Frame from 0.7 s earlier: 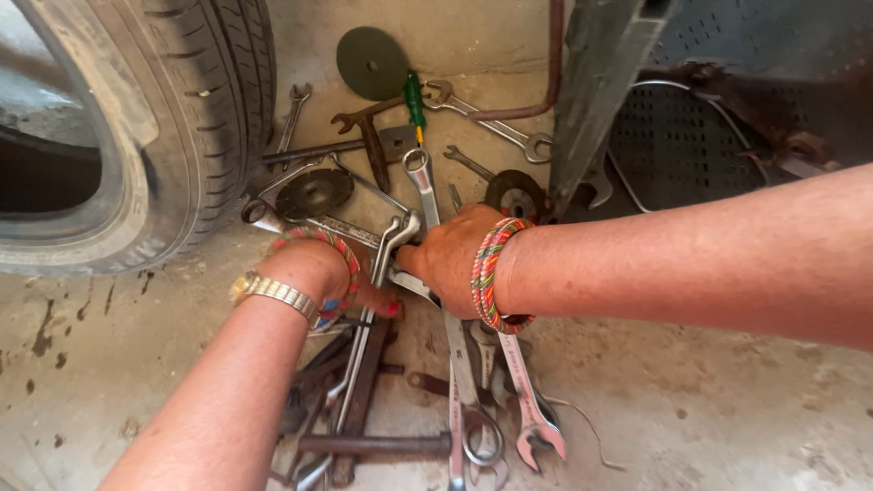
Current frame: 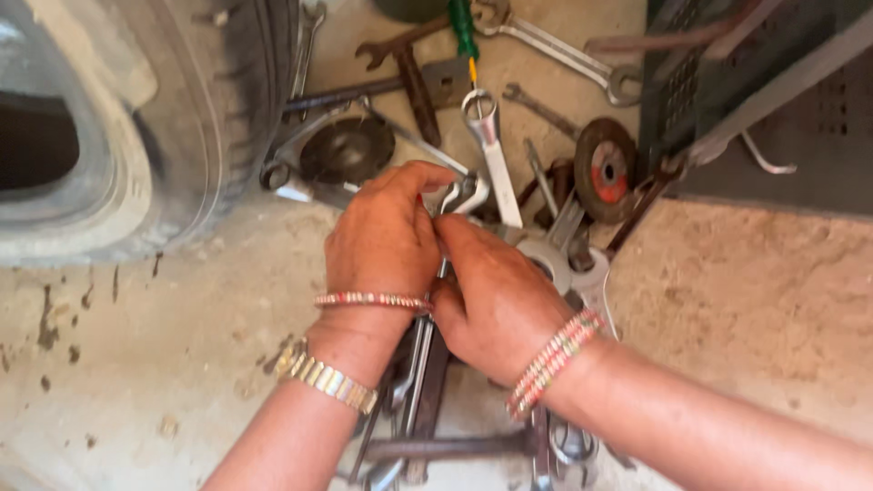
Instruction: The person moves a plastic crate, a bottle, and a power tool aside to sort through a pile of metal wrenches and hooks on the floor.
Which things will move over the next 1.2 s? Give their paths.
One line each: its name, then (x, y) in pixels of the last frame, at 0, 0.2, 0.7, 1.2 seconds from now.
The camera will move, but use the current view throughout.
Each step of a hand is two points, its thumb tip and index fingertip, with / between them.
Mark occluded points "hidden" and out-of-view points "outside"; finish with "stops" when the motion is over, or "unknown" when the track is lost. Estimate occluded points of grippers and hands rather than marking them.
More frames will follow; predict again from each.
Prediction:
left hand: (420, 206)/(445, 178) (413, 260)/(445, 229) (411, 276)/(462, 237) (412, 218)/(465, 178)
right hand: (442, 289)/(441, 249) (442, 322)/(435, 274) (450, 328)/(439, 285) (444, 273)/(431, 236)

